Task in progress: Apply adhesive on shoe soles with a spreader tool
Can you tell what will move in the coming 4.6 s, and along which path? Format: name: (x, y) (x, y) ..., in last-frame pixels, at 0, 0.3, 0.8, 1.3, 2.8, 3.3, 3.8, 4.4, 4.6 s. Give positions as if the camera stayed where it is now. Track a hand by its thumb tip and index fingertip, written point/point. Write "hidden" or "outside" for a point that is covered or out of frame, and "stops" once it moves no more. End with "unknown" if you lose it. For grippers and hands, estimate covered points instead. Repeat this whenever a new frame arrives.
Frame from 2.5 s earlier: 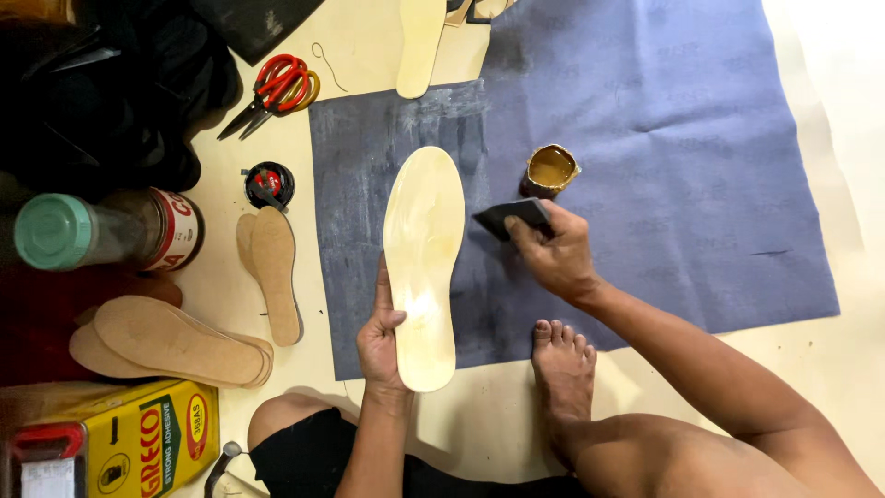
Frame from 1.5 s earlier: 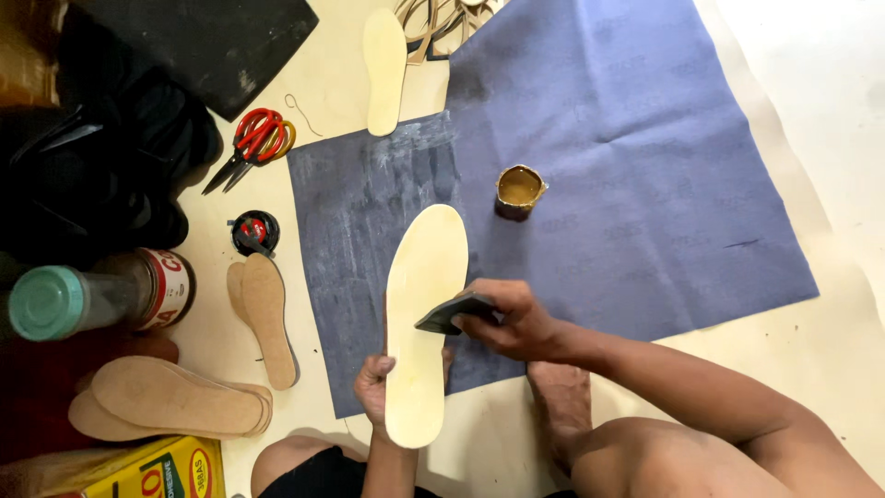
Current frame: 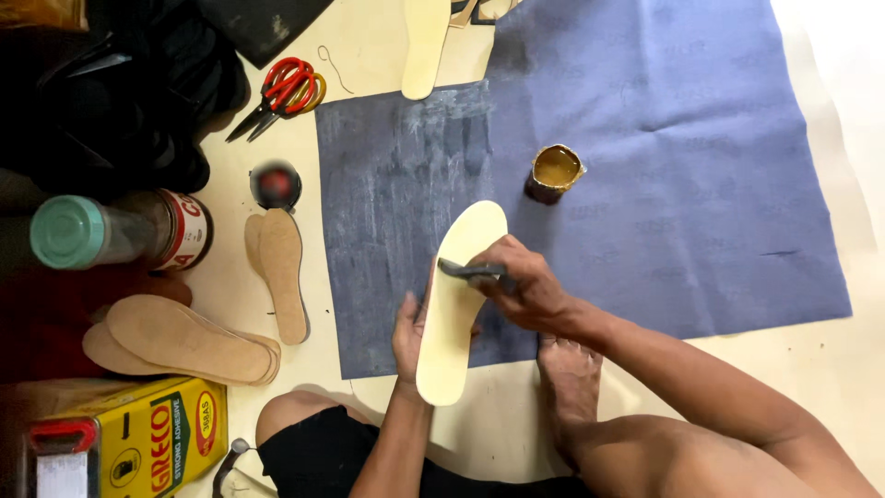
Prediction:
black glue spreader: (473, 273) (453, 326) (466, 328) (480, 261) (584, 54) (561, 148) (574, 123) (573, 155) (586, 164)
cream insole: (455, 302) (450, 273) (421, 247) (438, 262) outside stops
cream insole: (187, 339) (187, 339) (187, 339) (187, 339) (187, 339) (157, 321) (214, 323) (350, 303) (388, 310)
left hand: (413, 298)/(443, 265) (385, 276)/(435, 247) (406, 264)/(423, 242) (422, 291)/(424, 253) (559, 339)/(562, 351) (569, 337)/(565, 336) (545, 325)/(553, 327) (309, 317)/(334, 275) (360, 303)/(379, 276)
right hand: (474, 277)/(468, 267) (459, 334)/(449, 326) (473, 345)/(461, 337) (486, 257)/(495, 267) (590, 51)/(592, 59) (563, 155)/(560, 144) (583, 135)/(579, 122) (572, 164)/(571, 154) (584, 170)/(590, 178)

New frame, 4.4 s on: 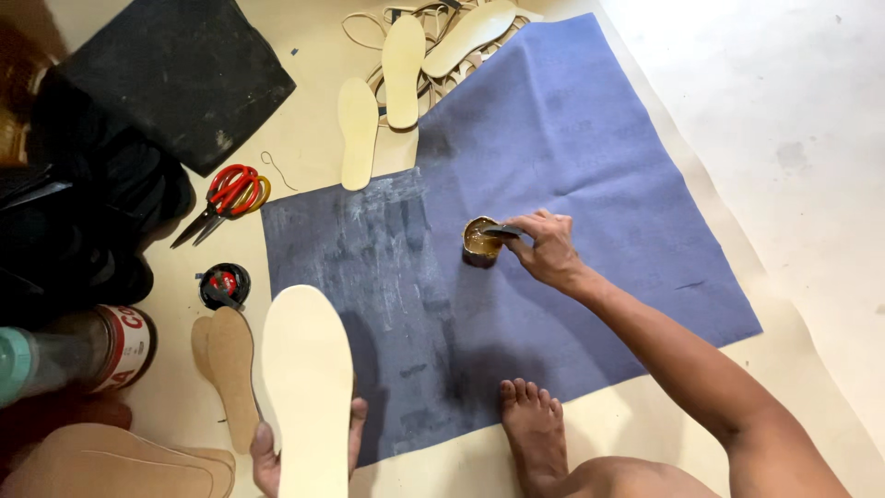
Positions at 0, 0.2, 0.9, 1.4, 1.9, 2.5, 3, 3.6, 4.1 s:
black glue spreader: (503, 231) (516, 237) (410, 382) (445, 287) (425, 285) (422, 298) (429, 330) (438, 325) (416, 385)
cream insole: (310, 401) (350, 403) (399, 402) (389, 412) (396, 419) (399, 413) (389, 410) (378, 403) (388, 387)
left hand: (264, 426)/(289, 377) (319, 401)/(336, 369) (348, 371)/(410, 342) (365, 404)/(402, 368) (371, 415)/(397, 388) (376, 404)/(390, 367) (363, 404)/(368, 365) (352, 403)/(359, 364) (361, 383)/(354, 347)
right hand: (504, 238)/(501, 230) (515, 243)/(521, 249) (412, 390)/(406, 379) (446, 297)/(447, 297) (427, 286)/(439, 298) (423, 300)/(432, 310) (430, 331)/(428, 322) (436, 336)/(445, 340) (416, 382)/(415, 385)

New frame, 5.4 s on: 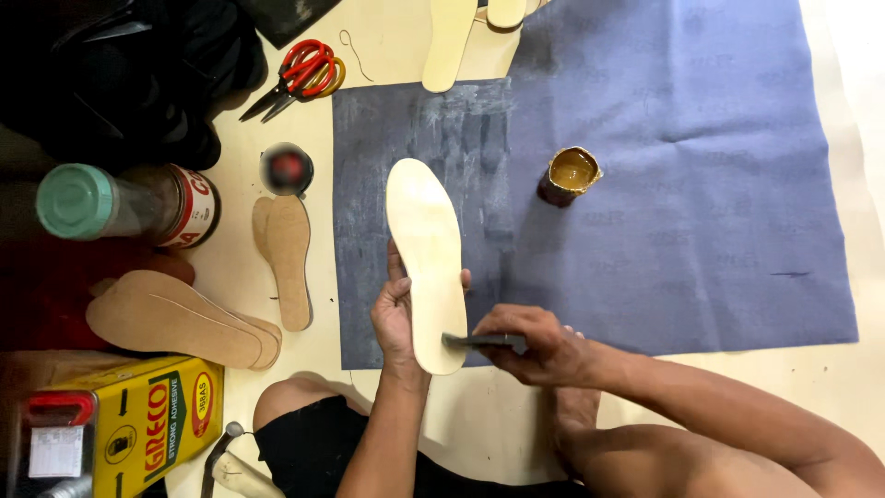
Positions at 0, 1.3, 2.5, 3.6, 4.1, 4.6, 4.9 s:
black glue spreader: (484, 342) (456, 330) (452, 398) (455, 305) (469, 375) (478, 350) (472, 265)
cream insole: (430, 264) (455, 273) (449, 260) (429, 231) (403, 228) (424, 220) (460, 229)
left hand: (411, 286)/(399, 239) (383, 284)/(440, 246) (425, 268)/(440, 245) (405, 237)/(422, 220) (380, 236)/(395, 211) (397, 235)/(420, 211) (427, 242)/(458, 224)
right hand: (479, 339)/(470, 333) (456, 335)/(446, 329) (470, 364)/(441, 379) (478, 319)/(456, 312) (508, 359)/(462, 362) (503, 342)/(476, 343) (479, 274)/(467, 265)

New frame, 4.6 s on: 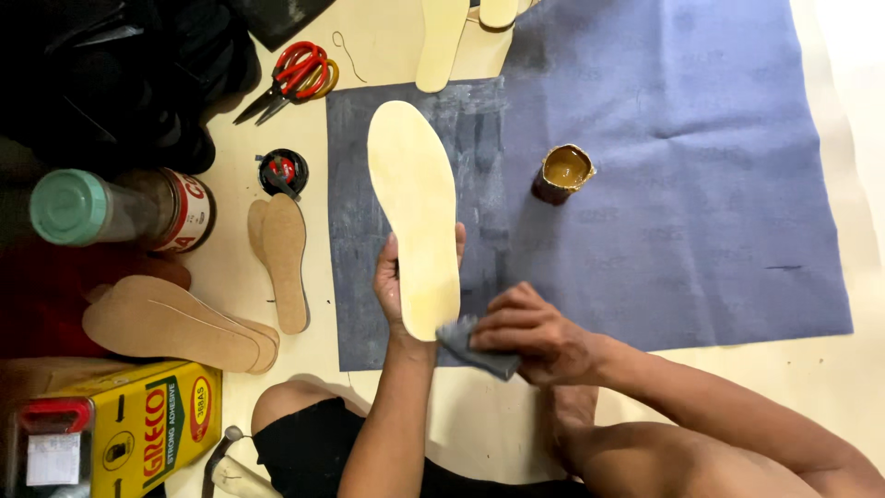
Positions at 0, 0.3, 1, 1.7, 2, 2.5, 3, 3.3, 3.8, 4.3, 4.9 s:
black glue spreader: (474, 349) (467, 264) (472, 310) (487, 284) (507, 245) (509, 229) (517, 212) (483, 228) (521, 188) (469, 261) (450, 355)
cream insole: (419, 220) (454, 228) (421, 218) (428, 231) (438, 270) (437, 313) (446, 325) (454, 336) (455, 332) (447, 314) (431, 274)
left hand: (392, 236)/(415, 211) (422, 242)/(454, 223) (402, 246)/(409, 211) (416, 271)/(409, 228) (427, 304)/(429, 260) (415, 331)/(451, 309) (429, 339)/(446, 294) (445, 351)/(457, 290) (448, 349)/(450, 289) (435, 322)/(448, 280) (402, 271)/(441, 260)
right hand: (499, 341)/(472, 342) (475, 273)/(463, 264) (488, 316)/(466, 316) (493, 282)/(504, 292) (511, 244)/(534, 260) (510, 231)/(508, 220) (514, 226)/(526, 236) (489, 231)/(506, 245) (517, 201)/(533, 213) (476, 275)/(471, 258) (468, 349)/(440, 361)

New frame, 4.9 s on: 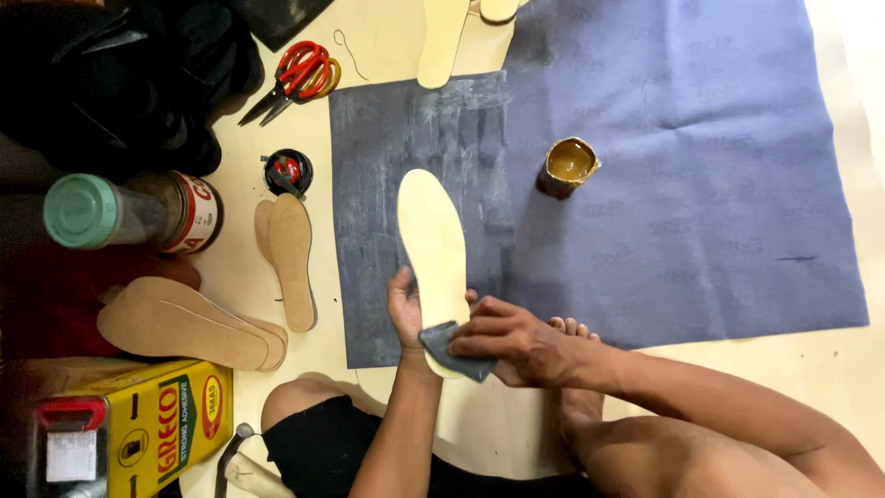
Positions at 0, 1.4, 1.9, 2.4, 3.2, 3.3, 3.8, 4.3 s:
black glue spreader: (455, 350) (715, 1) (670, 152) (640, 176) (630, 157) (617, 145) (595, 146) (611, 179)
cream insole: (437, 270) outside stops
cream insole: (182, 325) hidden (193, 306) (199, 320) (232, 306) (230, 304) (229, 316) (404, 294)
right hand: (472, 344)/(445, 355) outside (638, 128)/(643, 127) (655, 209)/(665, 207) (635, 161)/(634, 156) (619, 151)/(617, 145) (595, 152)/(596, 141) (613, 183)/(611, 179)

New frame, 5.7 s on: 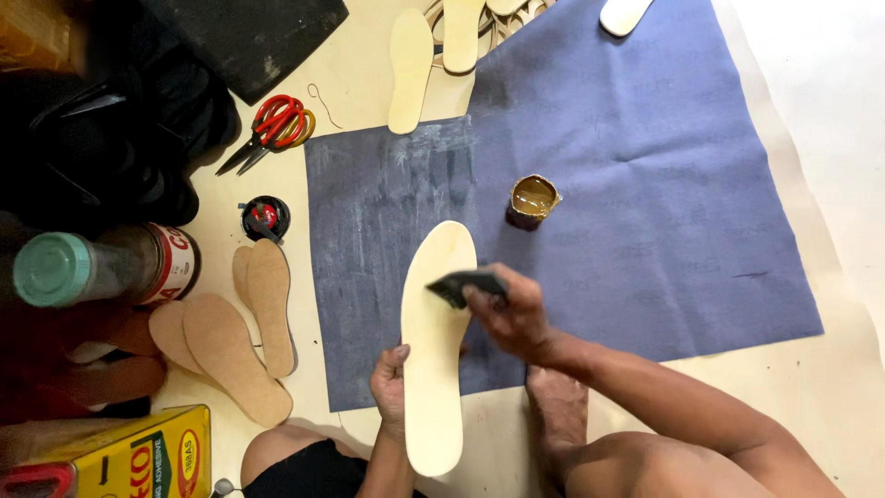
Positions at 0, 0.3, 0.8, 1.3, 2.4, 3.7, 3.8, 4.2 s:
black glue spreader: (465, 286) (484, 224) (474, 249) (478, 276) (445, 338) (443, 309) (440, 337) (463, 408)
cream insole: (434, 346) (430, 357) (435, 351) (424, 347) (439, 323) (429, 291) (426, 293) (399, 279)
left hand: (404, 350)/(428, 334) (400, 364)/(439, 334) (408, 361)/(428, 325) (398, 358)/(420, 324) (375, 321)/(431, 297) (390, 299)/(420, 273) (396, 307)/(423, 276) (373, 292)/(390, 266)
right hand: (470, 290)/(467, 280) (485, 225)/(503, 245) (475, 247)/(482, 259) (484, 277)/(486, 277) (447, 340)/(436, 331) (451, 314)/(438, 307) (453, 336)/(438, 336) (499, 434)/(459, 406)

